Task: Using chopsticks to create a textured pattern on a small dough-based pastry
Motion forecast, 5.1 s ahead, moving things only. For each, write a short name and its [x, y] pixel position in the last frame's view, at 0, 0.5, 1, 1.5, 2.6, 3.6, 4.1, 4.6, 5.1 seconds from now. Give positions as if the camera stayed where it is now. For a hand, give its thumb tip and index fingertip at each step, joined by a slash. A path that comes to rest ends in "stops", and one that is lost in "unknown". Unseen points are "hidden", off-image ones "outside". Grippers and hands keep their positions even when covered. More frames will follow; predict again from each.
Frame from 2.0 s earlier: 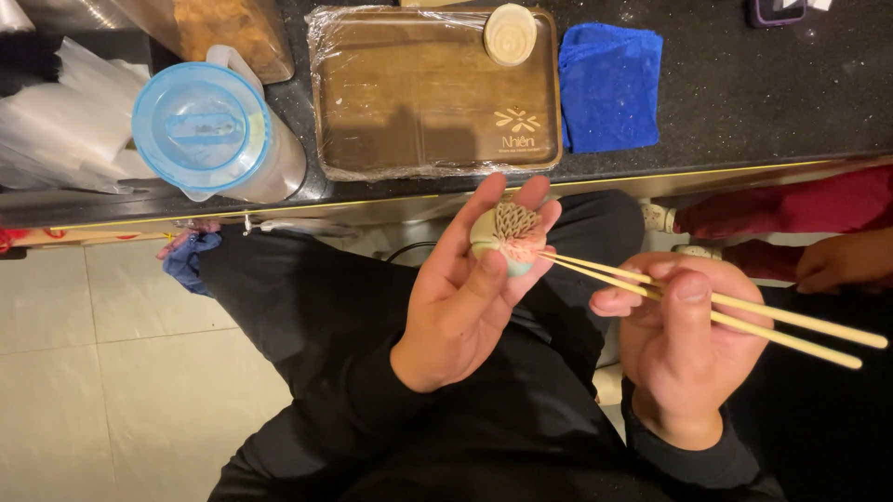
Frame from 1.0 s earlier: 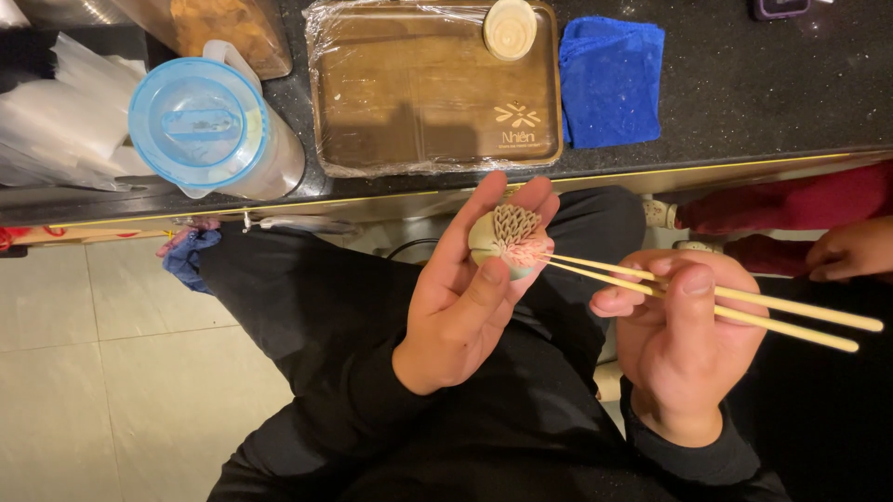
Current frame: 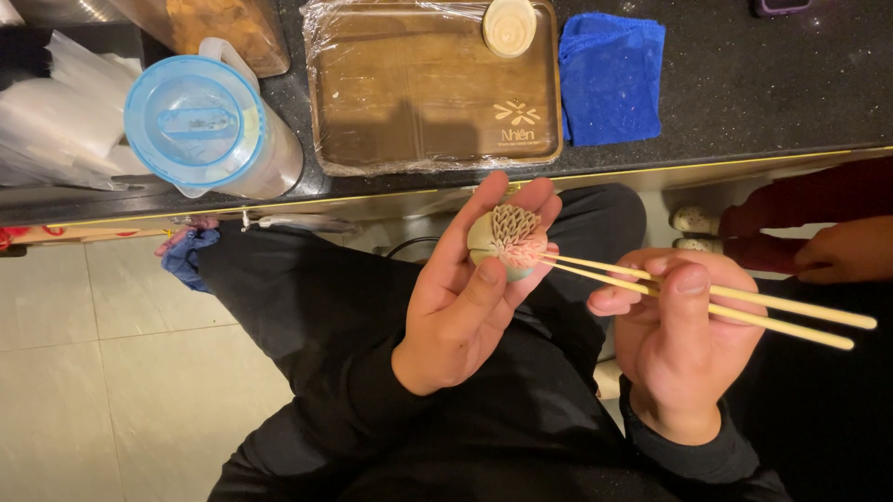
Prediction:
pair of wooden chopsticks: [705, 297] [705, 297] [706, 304] [709, 312] [720, 190] [696, 198] [666, 351] [660, 343] [654, 343]
left hand: [495, 267]/[501, 185] [496, 268]/[507, 188] [496, 271]/[506, 187] [498, 273]/[505, 188] [483, 243]/[494, 181] [484, 239]/[494, 175] [491, 248]/[495, 180] stops
right hand: [692, 270]/[655, 266] [694, 269]/[659, 262] [691, 272]/[654, 274] [688, 276]/[651, 280] [722, 158]/[705, 160] [693, 168]/[680, 171] [651, 343]/[636, 310] [643, 330]/[629, 300] [638, 330]/[626, 300]

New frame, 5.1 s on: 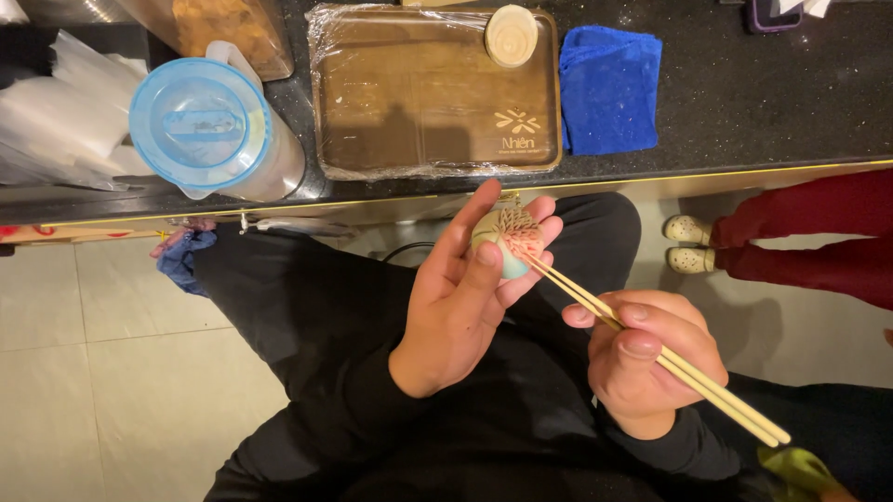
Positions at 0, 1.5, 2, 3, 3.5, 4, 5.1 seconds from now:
multicolored round dough pastry: [508, 241] [494, 233] [494, 228] [505, 236] [502, 235] [503, 239] [505, 244]
pair of wooden chopsticks: [653, 349] [680, 337] [677, 313] [679, 302] [672, 299] [673, 299] [683, 320]
left hand: [492, 252]/[497, 190] [467, 239]/[488, 186] [457, 219]/[488, 182] [483, 247]/[492, 186] [480, 245]/[492, 185] [480, 246]/[494, 185] [485, 256]/[491, 186]
right hand: [638, 335]/[625, 307] [674, 324]/[649, 299] [652, 285]/[627, 280] [666, 268]/[635, 273] [663, 268]/[631, 271] [663, 265]/[629, 274] [665, 282]/[632, 290]

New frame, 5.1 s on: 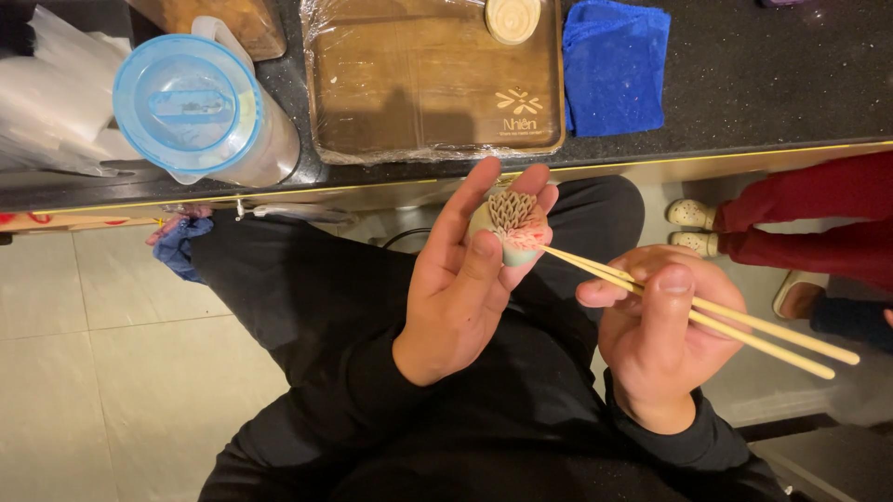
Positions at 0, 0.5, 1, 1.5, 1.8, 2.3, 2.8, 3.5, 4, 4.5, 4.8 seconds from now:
multicolored round dough pastry: [508, 229] [507, 226] [505, 223] [521, 231] [529, 241] [538, 241] [539, 246] [540, 244] [540, 244] [534, 242] [528, 240]
pair of wooden chopsticks: [692, 307] [695, 297] [742, 178] [731, 171] [628, 169] [753, 346] [732, 355] [723, 347] [722, 347] [747, 345] [741, 323]
left hand: [487, 242]/[493, 168] [488, 238]/[491, 166] [477, 229]/[487, 161] [499, 251]/[507, 168] [531, 282]/[518, 178] [533, 270]/[532, 179] [533, 272]/[534, 184] [535, 272]/[536, 183] [533, 272]/[536, 183] [526, 270]/[533, 182] [528, 276]/[521, 173]
right hand: [674, 267]/[639, 276] [684, 256]/[651, 260] [737, 135]/[718, 138] [735, 137]/[714, 141] [609, 147]/[613, 137] [785, 346]/[746, 312] [723, 350]/[694, 315] [710, 338]/[691, 310] [705, 338]/[679, 309] [760, 333]/[722, 310] [736, 300]/[697, 286]

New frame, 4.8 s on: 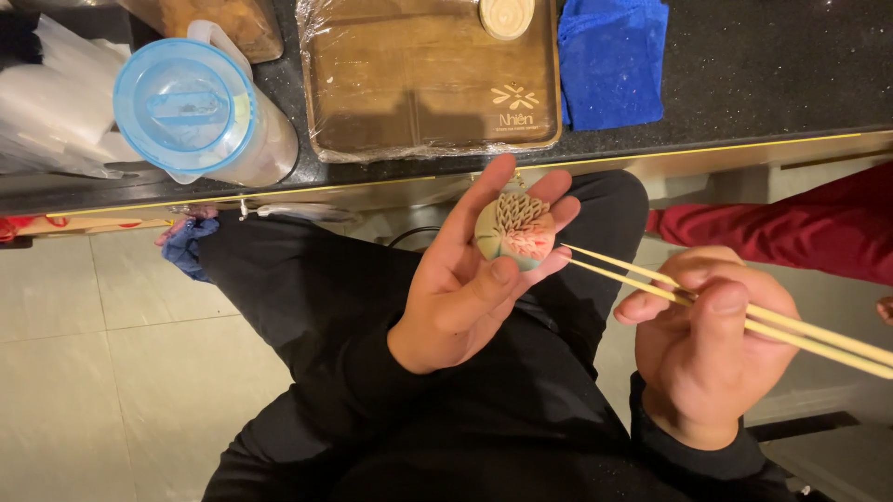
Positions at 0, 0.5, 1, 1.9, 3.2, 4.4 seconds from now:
multicolored round dough pastry: [515, 231] [514, 232] [513, 232] [514, 235] [516, 237] [526, 247]
pair of wooden chopsticks: [731, 312] [719, 308] [707, 301] [705, 301] [716, 314] [719, 328]
right hand: [725, 289]/[688, 276] [715, 287]/[679, 279] [700, 278]/[665, 268] [697, 271]/[659, 272] [701, 277]/[665, 284] [725, 315]/[695, 291]

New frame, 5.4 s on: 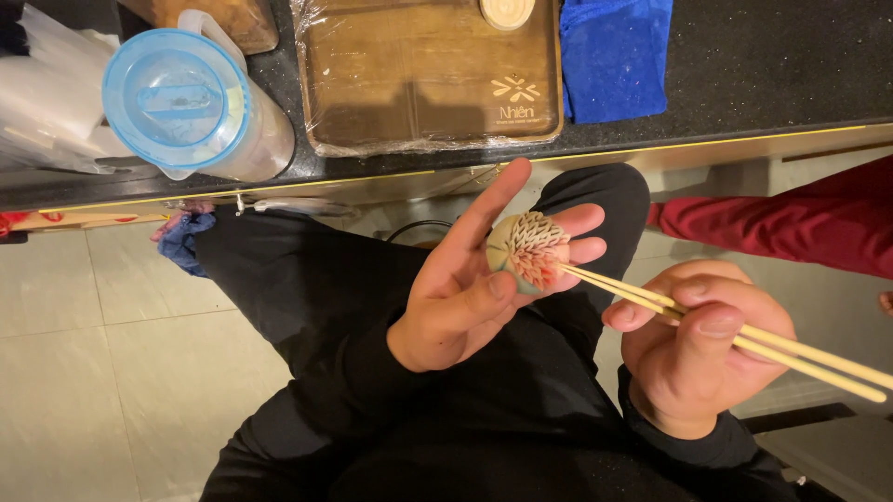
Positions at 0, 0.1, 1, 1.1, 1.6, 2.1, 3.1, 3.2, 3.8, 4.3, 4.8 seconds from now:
multicolored round dough pastry: [527, 251] [526, 251] [530, 252] [530, 252] [530, 253] [531, 248] [521, 239] [524, 239] [517, 218] [481, 201] [492, 191]
pair of wooden chopsticks: [726, 328] [734, 332] [737, 312] [737, 310] [740, 312] [741, 315] [758, 178] [700, 149] [713, 169] [680, 215] [739, 270]
left hand: [511, 280]/[521, 170] [511, 285]/[518, 170] [517, 287]/[517, 168] [516, 288]/[515, 169] [519, 291]/[520, 168] [522, 286]/[517, 164] [517, 270]/[517, 166] [521, 271]/[519, 167] [503, 243]/[505, 170] [484, 228]/[442, 156] [480, 214]/[467, 160]
right hand: [720, 314]/[686, 293] [743, 315]/[701, 296] [723, 277]/[682, 283] [722, 280]/[684, 279] [717, 274]/[684, 280] [726, 274]/[673, 297] [754, 142]/[741, 148] [705, 118]/[689, 128] [718, 137]/[702, 138] [661, 177]/[652, 175] [730, 240]/[702, 224]

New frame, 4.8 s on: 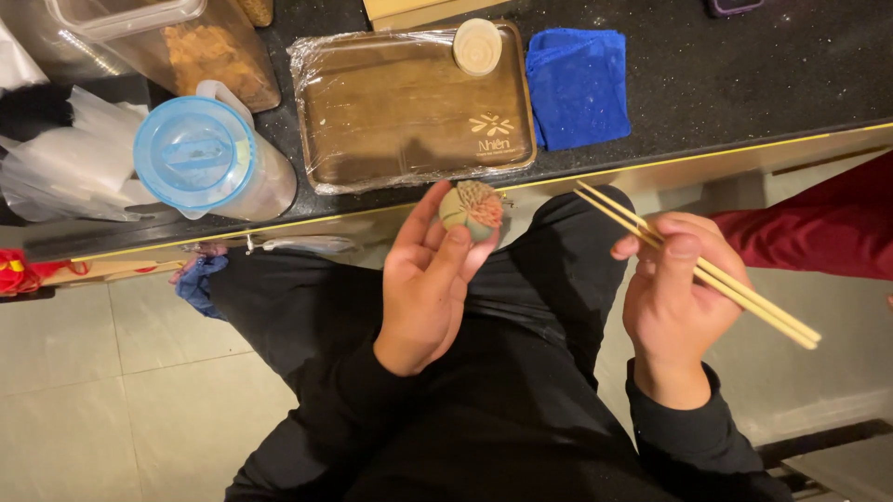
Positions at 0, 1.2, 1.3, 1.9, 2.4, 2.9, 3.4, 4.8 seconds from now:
multicolored round dough pastry: [470, 212] [511, 246] [510, 246] [511, 250] [512, 251] [488, 236] [496, 243] [503, 255]
pair of wooden chopsticks: [696, 265] [677, 334] [676, 334] [670, 328] [671, 325] [699, 311] [698, 295] [689, 285]
left hand: [459, 232]/[447, 187] [478, 246]/[509, 217] [478, 246]/[508, 217] [476, 247]/[506, 216] [477, 247]/[516, 234] [454, 241]/[484, 201] [466, 253]/[488, 204] [475, 269]/[496, 214]
right hand: [683, 238]/[661, 227] [666, 330]/[644, 300] [663, 329]/[641, 301] [655, 320]/[633, 293] [653, 312]/[631, 290] [638, 290]/[622, 293] [664, 272]/[639, 280] [674, 260]/[639, 261]

